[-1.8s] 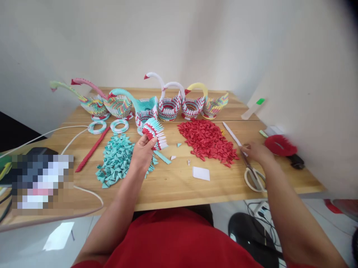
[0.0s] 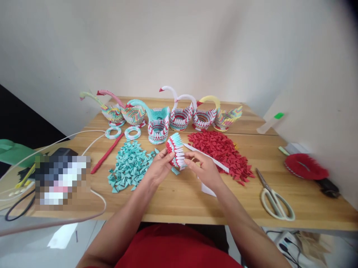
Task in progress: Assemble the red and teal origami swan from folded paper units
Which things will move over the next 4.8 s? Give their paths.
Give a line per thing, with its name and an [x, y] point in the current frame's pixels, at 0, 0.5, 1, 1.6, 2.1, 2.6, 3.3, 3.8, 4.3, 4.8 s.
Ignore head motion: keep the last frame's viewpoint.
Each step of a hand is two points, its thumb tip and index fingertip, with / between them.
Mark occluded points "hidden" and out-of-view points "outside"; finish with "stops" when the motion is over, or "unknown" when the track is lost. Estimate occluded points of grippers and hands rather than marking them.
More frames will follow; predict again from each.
small teal folded paper unit: hidden hidden hidden hidden hidden hidden hidden [190, 155] [188, 157] [185, 160]
left hand: [177, 153]/[177, 147] [178, 154]/[177, 146] [185, 160]/[180, 158] [184, 159]/[182, 162] [182, 158]/[181, 158] [177, 153]/[177, 149] [184, 160]/[179, 157] [180, 156]/[175, 155] [172, 145]/[172, 143] [161, 149]/[162, 147]
right hand: [185, 160]/[182, 156] [184, 155]/[184, 159] [193, 155]/[188, 153] [191, 158]/[188, 157] [202, 152]/[192, 145] [202, 151]/[190, 148] [186, 160]/[185, 159] [189, 157]/[187, 154] [200, 148]/[196, 148] [191, 154]/[189, 154]

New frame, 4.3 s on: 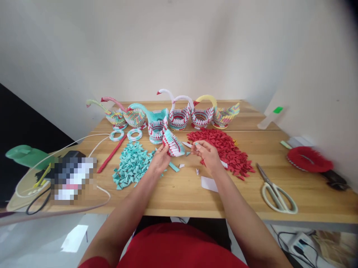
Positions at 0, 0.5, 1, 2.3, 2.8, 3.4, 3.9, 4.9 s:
small teal folded paper unit: [186, 154] [183, 156] [180, 159] [179, 160] [181, 159] [181, 158] [179, 158] [177, 156]
left hand: [170, 143]/[171, 141] [160, 148]/[162, 146] [181, 159]/[182, 157] [181, 160]/[180, 153] [181, 161]/[182, 153] [181, 159]/[181, 153] [181, 159]/[180, 154] [178, 154]/[175, 157]
right hand: [196, 144]/[193, 145] [188, 150]/[186, 151] [180, 160]/[177, 157] [182, 161]/[179, 160] [183, 161]/[180, 161] [184, 158]/[182, 158] [181, 158]/[181, 161] [183, 158]/[178, 161]

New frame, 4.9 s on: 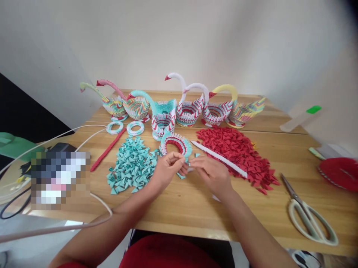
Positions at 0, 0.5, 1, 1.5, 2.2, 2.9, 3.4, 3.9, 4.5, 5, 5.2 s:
left hand: [189, 159]/[184, 161] [189, 161]/[184, 160] [187, 162]/[189, 154] [190, 162]/[190, 154] [189, 159]/[187, 163] [188, 161]/[185, 166] [191, 162]/[186, 164] [189, 161]/[186, 165] [188, 159]/[186, 166] [191, 166]/[189, 169] [189, 162]/[188, 158]
right hand: [196, 165]/[189, 167] [192, 166]/[188, 167] [193, 161]/[193, 155] [193, 162]/[192, 157] [196, 161]/[192, 155] [196, 165]/[191, 165] [196, 165]/[190, 165] [195, 162]/[188, 159] [194, 165]/[188, 159] [192, 164]/[191, 156] [191, 166]/[192, 159]

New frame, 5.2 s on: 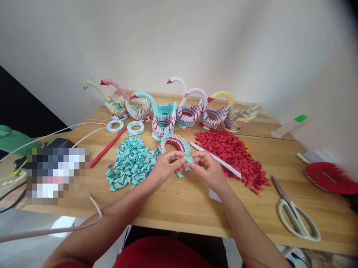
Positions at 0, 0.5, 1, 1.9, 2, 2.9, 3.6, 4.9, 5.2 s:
left hand: [188, 160]/[187, 157] [185, 154]/[187, 163] [189, 160]/[187, 164] [187, 163]/[189, 158] [186, 162]/[189, 159] [188, 161]/[187, 156] [189, 164]/[186, 167] [189, 158]/[185, 159] [191, 164]/[187, 158]

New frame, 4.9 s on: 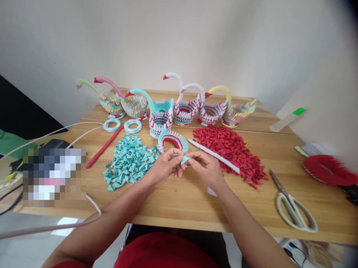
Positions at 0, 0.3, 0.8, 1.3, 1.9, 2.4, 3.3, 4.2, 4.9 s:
left hand: [187, 155]/[183, 156] [189, 161]/[185, 155] [186, 163]/[187, 158] [190, 161]/[187, 158] [190, 161]/[187, 158] [190, 160]/[188, 158] [183, 163]/[189, 161] [183, 161]/[187, 155] [187, 163]/[188, 165]
right hand: [189, 160]/[186, 157] [189, 160]/[185, 158] [191, 159]/[184, 158] [188, 159]/[184, 155] [188, 160]/[185, 156] [190, 158]/[186, 156] [189, 159]/[185, 155] [187, 160]/[185, 157] [191, 157]/[191, 152]

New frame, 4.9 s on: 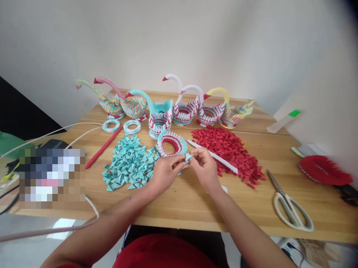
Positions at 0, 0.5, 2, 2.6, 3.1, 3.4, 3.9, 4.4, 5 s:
left hand: [186, 163]/[187, 165] [183, 157]/[185, 162] [187, 161]/[183, 160] [182, 160]/[182, 164] [186, 158]/[183, 160] [189, 160]/[186, 156] [185, 162]/[186, 160] [175, 150]/[175, 154] [155, 142]/[158, 144]
right hand: [190, 157]/[190, 153] [187, 159]/[182, 152] [188, 157]/[187, 160] [186, 158]/[185, 160] [186, 160]/[183, 158] [189, 158]/[185, 156] [188, 162]/[188, 162] [196, 153]/[194, 156] [189, 152]/[189, 154]

